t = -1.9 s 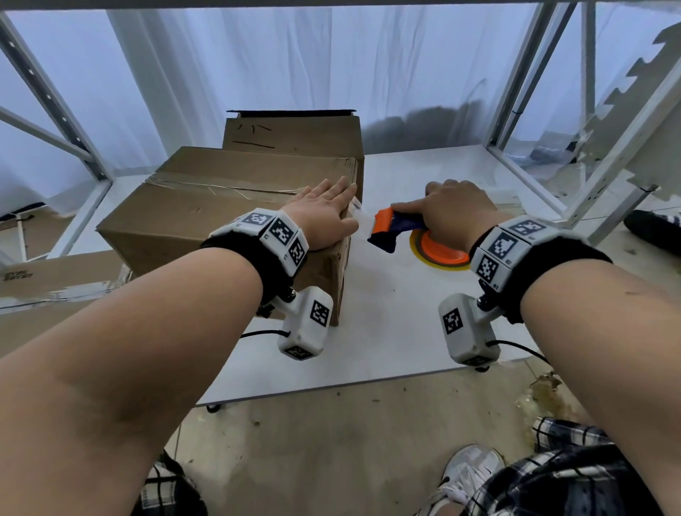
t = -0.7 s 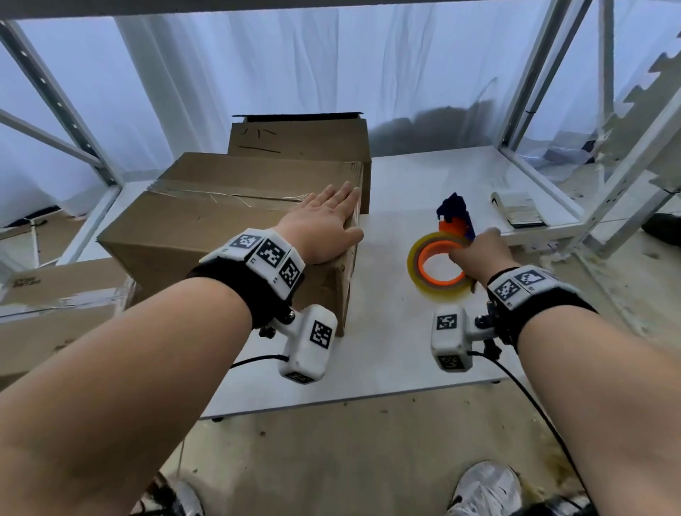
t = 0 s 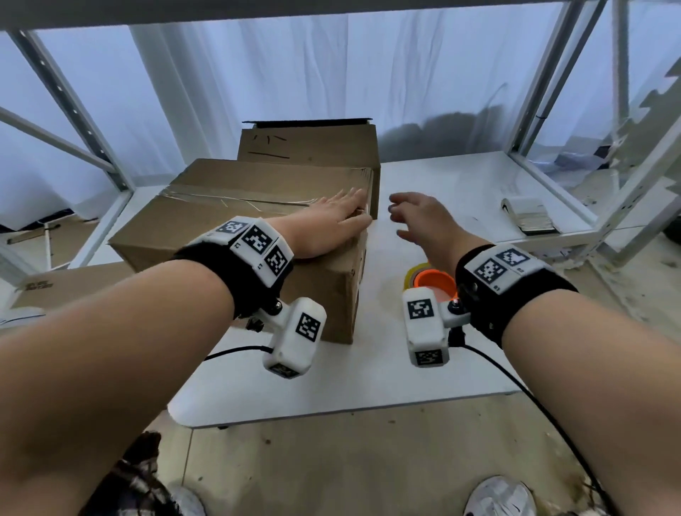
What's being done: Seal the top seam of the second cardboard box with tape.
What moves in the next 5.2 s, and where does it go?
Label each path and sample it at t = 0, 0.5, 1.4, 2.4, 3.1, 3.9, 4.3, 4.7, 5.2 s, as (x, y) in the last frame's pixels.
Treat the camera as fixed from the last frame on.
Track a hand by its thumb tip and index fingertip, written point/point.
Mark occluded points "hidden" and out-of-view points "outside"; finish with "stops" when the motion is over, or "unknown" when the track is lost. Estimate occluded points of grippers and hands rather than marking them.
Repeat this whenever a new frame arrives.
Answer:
brown cardboard box with taped seam: (257, 220) (257, 220) (257, 220) (257, 220) (257, 220) (253, 238) (249, 239) (257, 238) (295, 230)
left hand: (366, 218)/(362, 189) (358, 218)/(358, 191) (358, 218)/(357, 191) (362, 220)/(363, 194) (362, 219)/(361, 190) (245, 212)/(246, 192) (266, 213)/(271, 195) (251, 210)/(240, 194) (332, 209)/(332, 187)
right hand: (396, 206)/(387, 197) (372, 186)/(363, 209) (377, 217)/(385, 218) (386, 189)/(372, 199) (362, 213)/(375, 228) (275, 229)/(298, 201) (273, 229)/(299, 198) (281, 280)/(294, 200) (343, 274)/(335, 195)

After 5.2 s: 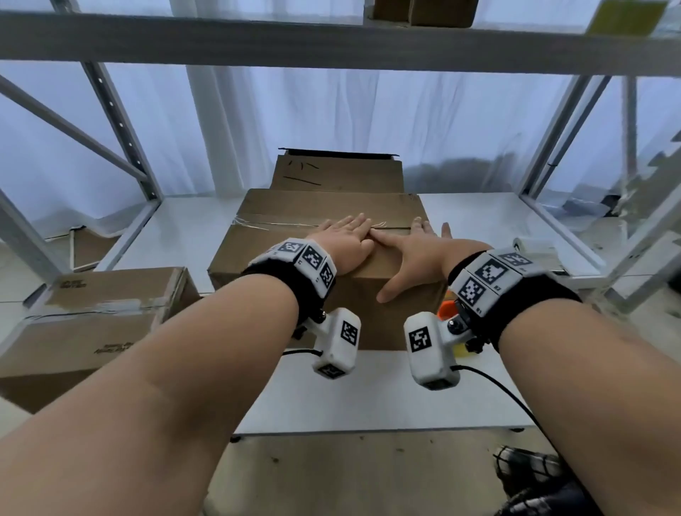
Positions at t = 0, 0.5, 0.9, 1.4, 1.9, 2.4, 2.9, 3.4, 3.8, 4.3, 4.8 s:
brown cardboard box with taped seam: (335, 255) (328, 259) (318, 262) (324, 279) (314, 310) (326, 297) (349, 267) (352, 259) (349, 257) (347, 258) (353, 255)
left hand: (369, 239)/(368, 219) (304, 243)/(284, 219) (275, 243)/(259, 219) (242, 260)/(245, 245) (200, 301)/(248, 277) (322, 316)/(312, 299) (350, 323)/(343, 268) (358, 281)/(344, 241) (334, 291)/(330, 240) (330, 283)/(322, 240) (355, 279)/(342, 243)
right hand: (377, 300)/(371, 226) (336, 236)/(362, 242) (337, 244)/(354, 225) (241, 325)/(292, 255) (226, 354)/(266, 308) (365, 332)/(328, 294) (351, 299)/(369, 258) (361, 274)/(362, 236) (334, 269)/(348, 240) (337, 266)/(336, 249) (365, 280)/(361, 242)

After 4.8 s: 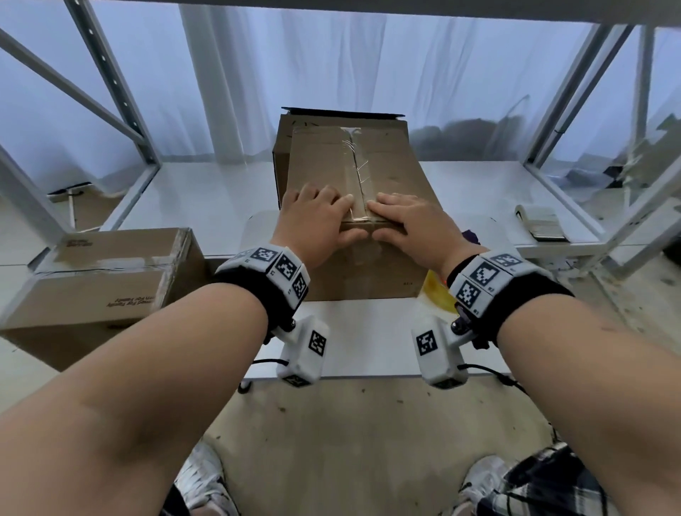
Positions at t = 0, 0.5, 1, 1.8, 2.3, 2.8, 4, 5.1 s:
brown cardboard box with taped seam: (362, 207) (361, 205) (373, 208) (374, 209) (369, 212) (353, 220) stops
orange and blue tape dispenser: (443, 283) (443, 283) (461, 273) (515, 175) (377, 134) (362, 156) (348, 162) (389, 223)
left hand: (363, 232)/(349, 197) (387, 240)/(382, 191) (420, 230)/(402, 202) (358, 237)/(356, 194) (321, 190)/(319, 191) (292, 94)/(314, 139) (284, 152)/(282, 161) (279, 192)/(270, 215)
right hand: (373, 233)/(368, 196) (413, 219)/(402, 179) (468, 275)/(474, 276) (502, 179)/(525, 155) (375, 165)/(385, 114) (371, 188)/(366, 130) (345, 190)/(341, 107) (355, 231)/(336, 173)

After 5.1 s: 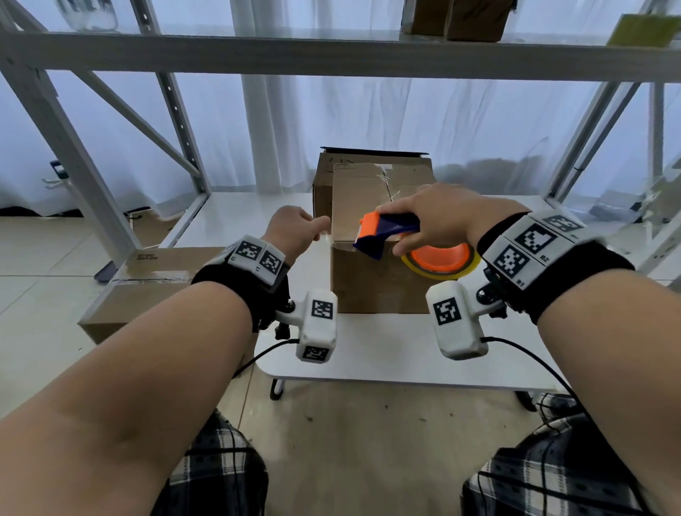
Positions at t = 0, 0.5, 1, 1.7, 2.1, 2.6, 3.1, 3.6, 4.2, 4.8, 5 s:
left hand: (327, 216)/(319, 234) (331, 218)/(320, 231) (322, 217)/(314, 231) (302, 225)/(299, 243) (305, 224)/(301, 241) (315, 241)/(312, 260) (332, 244)/(327, 268) (321, 245)/(331, 239) (323, 256)/(327, 231) (335, 251)/(339, 234) (341, 252)/(338, 234)
right hand: (388, 249)/(373, 202) (405, 266)/(409, 233) (373, 243)/(359, 202) (378, 236)/(357, 204) (378, 240)/(360, 212) (381, 242)/(365, 213) stops

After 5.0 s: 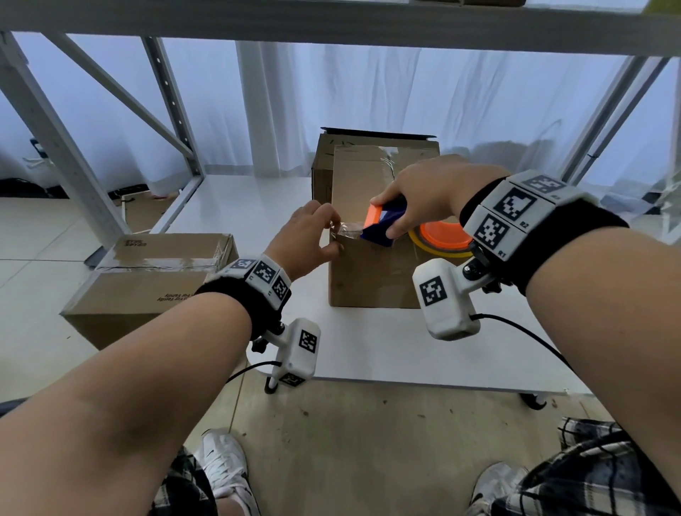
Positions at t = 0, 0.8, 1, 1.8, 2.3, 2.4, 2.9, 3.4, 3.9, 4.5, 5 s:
orange and blue tape dispenser: (419, 229) (423, 225) (422, 225) (420, 224) (401, 223) (407, 223) (445, 221) (439, 224) (413, 224) (438, 224) (459, 224)
left hand: (340, 243)/(337, 223) (338, 235)/(343, 221) (340, 241)/(342, 224) (347, 224)/(346, 220) (335, 217)/(345, 212) (338, 221)/(347, 212) (341, 223)/(349, 213) (365, 239)/(373, 202) (339, 231)/(349, 199) (367, 239)/(370, 201) (370, 245)/(372, 205)
right hand: (383, 233)/(370, 200) (385, 231)/(371, 199) (387, 228)/(371, 196) (390, 230)/(367, 196) (372, 226)/(352, 193) (378, 230)/(357, 194) (415, 227)/(387, 193) (407, 230)/(384, 199) (391, 229)/(361, 197) (411, 222)/(381, 196) (431, 226)/(401, 193)

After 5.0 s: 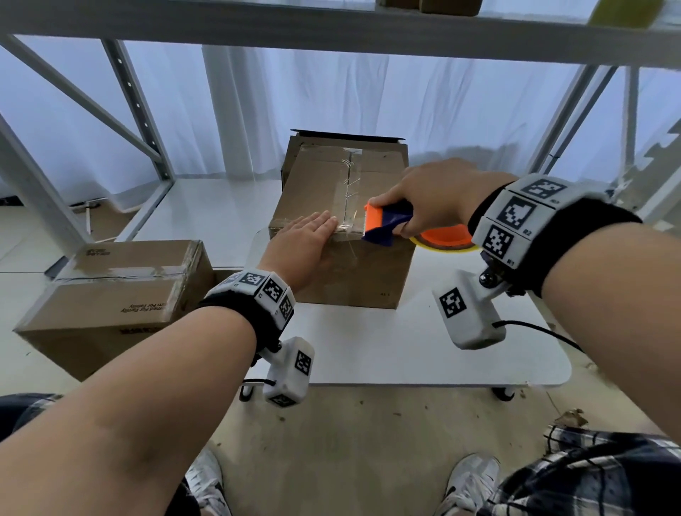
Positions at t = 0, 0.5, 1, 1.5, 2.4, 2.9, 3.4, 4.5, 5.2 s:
orange and blue tape dispenser: (419, 227) (418, 230) (413, 231) (430, 233) (432, 237) (433, 238) (470, 240) (468, 244) (477, 251)
left hand: (336, 248)/(337, 209) (310, 252)/(303, 206) (340, 237)/(349, 206) (334, 236)/(338, 204) (360, 252)/(363, 208) (364, 257)/(365, 208) (362, 254)/(364, 212) (397, 264)/(400, 215) (390, 244)/(398, 214)
right hand: (393, 229)/(363, 198) (398, 232)/(366, 206) (388, 239)/(359, 200) (402, 235)/(380, 194) (410, 237)/(386, 198) (412, 247)/(390, 196) (453, 244)/(428, 198) (452, 247)/(430, 200) (470, 252)/(437, 219)

